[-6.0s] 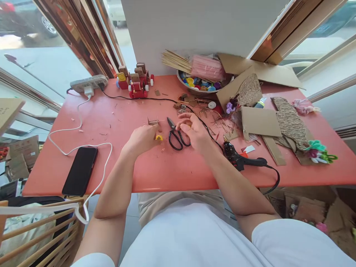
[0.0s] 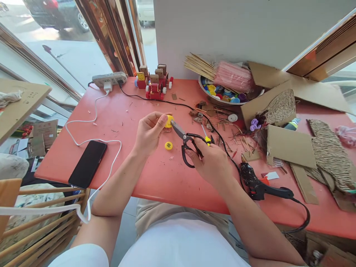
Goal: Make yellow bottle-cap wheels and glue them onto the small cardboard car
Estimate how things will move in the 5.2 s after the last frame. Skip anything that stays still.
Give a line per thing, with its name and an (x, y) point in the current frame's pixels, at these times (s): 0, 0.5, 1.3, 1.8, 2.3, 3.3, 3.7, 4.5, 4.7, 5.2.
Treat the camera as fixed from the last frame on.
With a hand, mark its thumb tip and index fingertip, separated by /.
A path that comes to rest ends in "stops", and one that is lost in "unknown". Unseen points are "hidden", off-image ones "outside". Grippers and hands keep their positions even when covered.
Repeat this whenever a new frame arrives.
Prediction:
black-handled scissors: (187, 141) (188, 145) (191, 141) (189, 140) (188, 146) (189, 142) (206, 141) (196, 146) (193, 152) (199, 146)
yellow bottle cap: (169, 121) (171, 119) (176, 120) (173, 122) (173, 119) (180, 120) (190, 126) (179, 126) (175, 127) (141, 122)
left hand: (169, 114)/(168, 120) (170, 115)/(170, 114) (173, 114)/(176, 114) (170, 114)/(173, 116) (173, 117)/(172, 113) (174, 117)/(172, 114) (182, 122)/(182, 121) (180, 120)/(180, 115) (184, 121)/(177, 128) (148, 123)/(144, 124)
right hand: (185, 146)/(184, 142) (180, 146)/(174, 152) (186, 148)/(186, 142) (185, 146)/(186, 141) (182, 150)/(178, 154) (186, 149)/(182, 144) (214, 141)/(193, 153) (181, 149)/(185, 152) (178, 156)/(183, 160) (192, 150)/(183, 156)

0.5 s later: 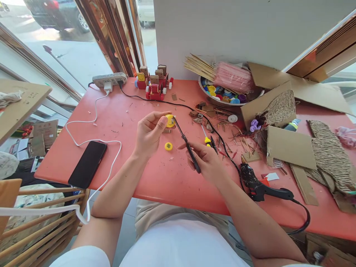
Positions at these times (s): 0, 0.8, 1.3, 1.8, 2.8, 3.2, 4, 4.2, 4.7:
black-handled scissors: (188, 146) (191, 142) (189, 141) (188, 147) (188, 143) (205, 142) (195, 147) (192, 153) (199, 147)
yellow bottle cap: (170, 121) (175, 121) (172, 123) (172, 120) (179, 122) (189, 128) (178, 128) (173, 130) (141, 123)
left hand: (170, 116)/(169, 115) (172, 115)/(176, 114) (169, 115)/(173, 117) (173, 118)/(171, 114) (173, 118)/(172, 115) (181, 123)/(182, 122) (180, 121)/(180, 116) (184, 122)/(177, 129) (148, 123)/(144, 125)
right hand: (180, 147)/(173, 152) (185, 149)/(185, 143) (185, 147)/(186, 142) (182, 151)/(178, 155) (186, 150)/(182, 144) (213, 143)/(193, 153) (180, 150)/(185, 152) (178, 157)/(182, 161) (191, 151)/(182, 157)

